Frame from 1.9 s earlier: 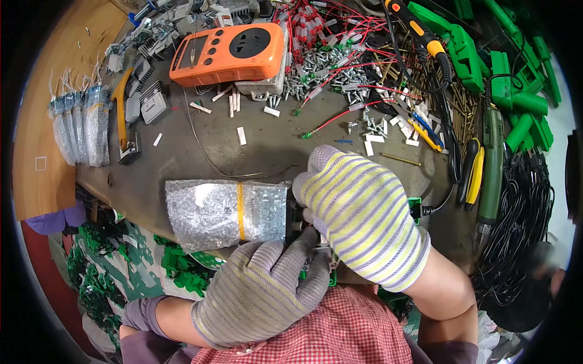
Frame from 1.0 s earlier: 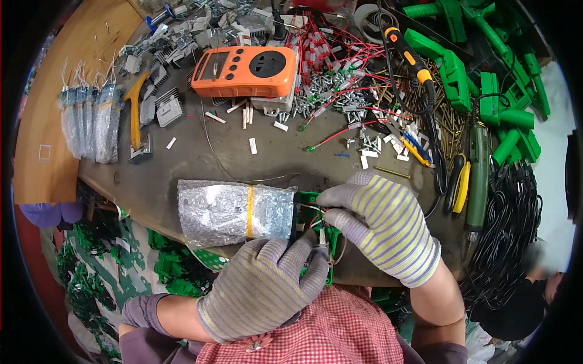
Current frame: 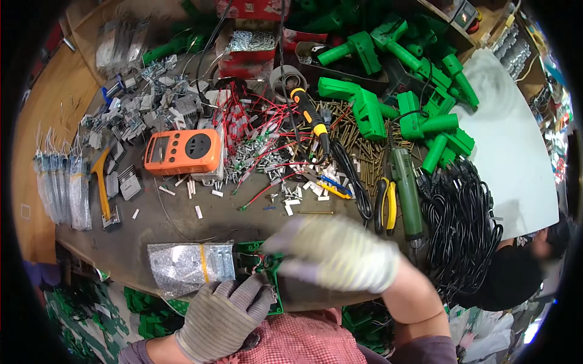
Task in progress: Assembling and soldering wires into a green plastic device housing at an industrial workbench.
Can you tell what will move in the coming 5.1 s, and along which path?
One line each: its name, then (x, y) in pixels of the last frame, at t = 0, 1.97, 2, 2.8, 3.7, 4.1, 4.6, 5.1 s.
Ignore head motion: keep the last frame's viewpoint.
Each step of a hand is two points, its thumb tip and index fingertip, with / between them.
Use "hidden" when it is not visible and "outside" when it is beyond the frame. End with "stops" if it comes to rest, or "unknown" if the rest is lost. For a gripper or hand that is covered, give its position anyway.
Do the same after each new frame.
green welding tool body with bubble-wrapped heating plate: (230, 262) (245, 280) (245, 281) (235, 287) (230, 280) (222, 268) (217, 280) (217, 280)
green plastic housing cover: (368, 113) (275, 270) (275, 271) (262, 284) (257, 280) (254, 264) (291, 293) (277, 291)
left hand: (256, 311)/(262, 293) (253, 308)/(250, 235) (254, 307)/(250, 235) (258, 298)/(242, 228) (252, 303)/(242, 224) (231, 310)/(223, 230) (313, 268)/(288, 189) (293, 250)/(297, 186)
right hand: (290, 251)/(285, 236) (285, 259)/(291, 222) (286, 259)/(290, 221) (263, 261)/(267, 226) (265, 257)/(277, 229) (288, 214)/(302, 216) (284, 220)/(296, 229) (309, 232)/(318, 227)

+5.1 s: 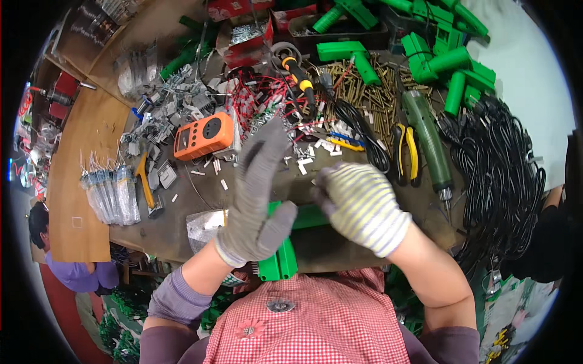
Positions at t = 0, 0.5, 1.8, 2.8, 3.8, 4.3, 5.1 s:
green plastic housing cover: (281, 244) (259, 234) stops
left hand: (295, 202)/(285, 139) (297, 119)/(292, 117) (287, 220)/(302, 204) (280, 165)/(277, 162) (250, 218)/(267, 205) (283, 158)/(281, 152) (259, 293)/(269, 281)
right hand: (325, 190)/(333, 184) (330, 129)/(332, 126) (307, 196)/(300, 183) (336, 207)/(328, 189) (338, 220)/(334, 208) (346, 231)/(329, 219) (328, 172)/(317, 167)

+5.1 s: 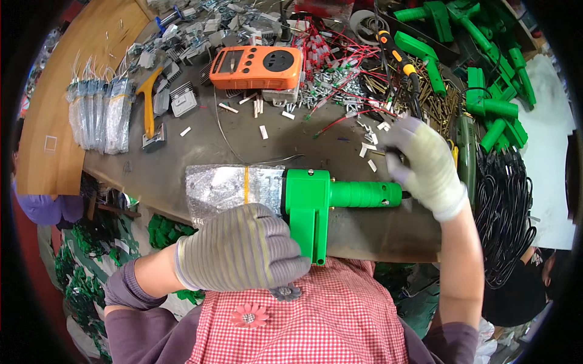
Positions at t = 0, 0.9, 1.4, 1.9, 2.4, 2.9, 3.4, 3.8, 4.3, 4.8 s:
green welding tool body with bubble-wrapped heating plate: (275, 191) (275, 191) (275, 191) (275, 191) (275, 191) (269, 186) (276, 187) (276, 186) (280, 183) (248, 171)
green plastic housing cover: (309, 205) (309, 205) (309, 205) (309, 205) (309, 205) (302, 252) (310, 254) (309, 254) (314, 252) (338, 211)
dark green electric screwdriver: (467, 159) (467, 159) (467, 159) (467, 159) (468, 154) (511, 169) (507, 168) (502, 171) (503, 198) (492, 319)
left hand: (282, 276)/(300, 264) (268, 290)/(290, 271) (285, 281)/(299, 277) (284, 272)/(297, 244) (294, 269)/(312, 233) (366, 209)/(359, 179) (373, 212)/(355, 185) (368, 213)/(358, 182) (366, 210)/(366, 181) (358, 183)/(368, 147)
right hand: (389, 160)/(384, 152) (363, 126)/(359, 113) (389, 159)/(384, 127) (376, 198)/(376, 163) (457, 169)/(476, 153) (519, 184)/(500, 156) (439, 181)/(455, 116) (461, 193)/(457, 132) (436, 213)/(455, 158) (431, 349)/(484, 192)

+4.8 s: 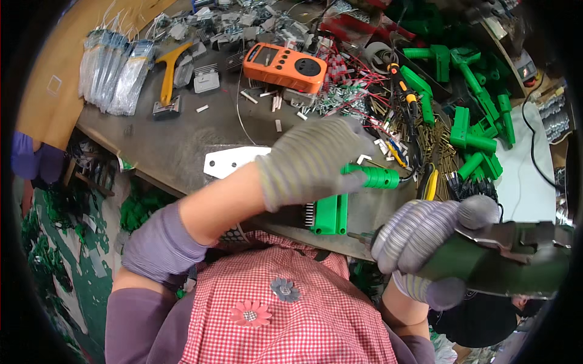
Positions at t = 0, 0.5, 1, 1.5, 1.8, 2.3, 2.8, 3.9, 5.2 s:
green welding tool body with bubble-wrapped heating plate: (253, 159) (248, 161) (251, 167) (254, 197) (252, 197) (248, 196) (300, 219) (296, 228) (292, 219)
green plastic housing cover: (332, 207) (339, 196) (345, 196) (342, 239) (337, 246) (337, 247) (330, 231) (326, 234) (323, 227)
dark green electric screwdriver: (487, 259) (448, 250) (396, 283) (437, 284) (421, 165) (436, 168) (430, 208) (418, 202) (418, 228)
left hand: (355, 182)/(366, 154) (308, 192)/(352, 169) (312, 194)/(356, 170) (318, 222)/(356, 207) (329, 226)/(353, 217) (318, 234)/(348, 220) (293, 242)/(297, 191) (283, 246)/(301, 196) (286, 237)/(314, 179)
right hand: (443, 295)/(466, 175) (406, 274)/(408, 220) (349, 310)/(371, 228) (431, 278)/(402, 211) (408, 229)/(408, 119) (431, 211)/(428, 121) (483, 203)/(464, 186) (475, 194)/(455, 188) (472, 227)/(452, 219)

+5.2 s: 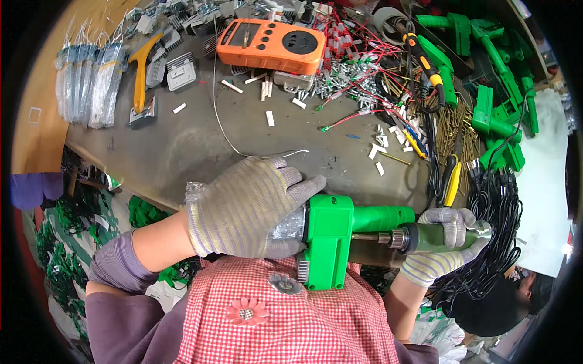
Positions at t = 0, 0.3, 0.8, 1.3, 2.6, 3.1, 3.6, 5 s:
green welding tool body with bubble-wrapped heating plate: (295, 223) (301, 227) (307, 225) (312, 229) (292, 215) (304, 218) (286, 210) (330, 201)
green plastic housing cover: (330, 232) (334, 233) (339, 227) (340, 231) (327, 224) (333, 232) (322, 221) (355, 223)
dark green electric screwdriver: (435, 238) (431, 239) (434, 225) (437, 231) (457, 232) (468, 186) (464, 200) (464, 200)
yellow and black pliers: (450, 180) (450, 180) (450, 180) (450, 180) (450, 180) (450, 180) (450, 180) (472, 240)
left hand: (289, 245)/(318, 179) (293, 247)/(318, 181) (298, 243)/(319, 177) (299, 243)/(327, 176) (295, 236)/(330, 177) (301, 238)/(335, 204) (245, 236)/(257, 183) (272, 212)/(290, 162)
right hand: (492, 236)/(473, 227) (487, 235)/(467, 233) (487, 222)/(466, 222) (484, 222)/(465, 224) (491, 236)/(484, 217) (461, 202)/(484, 186) (366, 242)/(373, 231) (454, 260)/(490, 211)

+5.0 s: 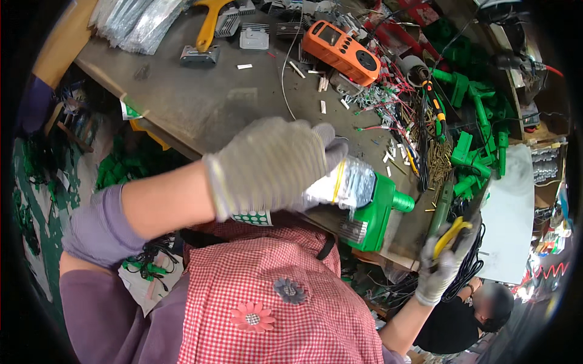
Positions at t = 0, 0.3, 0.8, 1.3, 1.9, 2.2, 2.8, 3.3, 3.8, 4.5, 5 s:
green welding tool body with bubble-wrapped heating plate: (361, 185) (357, 175) (363, 177) (363, 210) (362, 216) (356, 219) (314, 187) (312, 183) (311, 185) (315, 189) (313, 180)
green plastic housing cover: (379, 205) (378, 199) (378, 205) (396, 218) (385, 186) (382, 188) (344, 203) (337, 200) (337, 203) (342, 204) (338, 198)
dark green electric screwdriver: (442, 209) (442, 209) (442, 209) (442, 209) (442, 209) (442, 209) (443, 207) (431, 224) (426, 223) (422, 224) (452, 222)
yellow and black pliers: (453, 237) (483, 263) (390, 236) (449, 235) (414, 263) (443, 229) (437, 198) stops
left hand: (303, 189)/(334, 147) (306, 179)/(334, 138) (305, 180)/(334, 139) (333, 232)/(320, 209) (330, 218)/(337, 246) (323, 223)/(325, 253) (262, 204)/(283, 148) (303, 207)/(331, 152) (297, 208)/(332, 156) (307, 212)/(339, 154) (302, 206)/(337, 150)
right hand: (440, 251)/(465, 219) (440, 279)/(469, 251) (409, 264)/(423, 234) (434, 259)/(460, 226) (381, 279)/(407, 242) (412, 242)/(442, 216) (431, 223)/(454, 210) (462, 227)/(456, 209) (459, 229)/(451, 212) (460, 233)/(447, 220) (474, 226)/(466, 199)

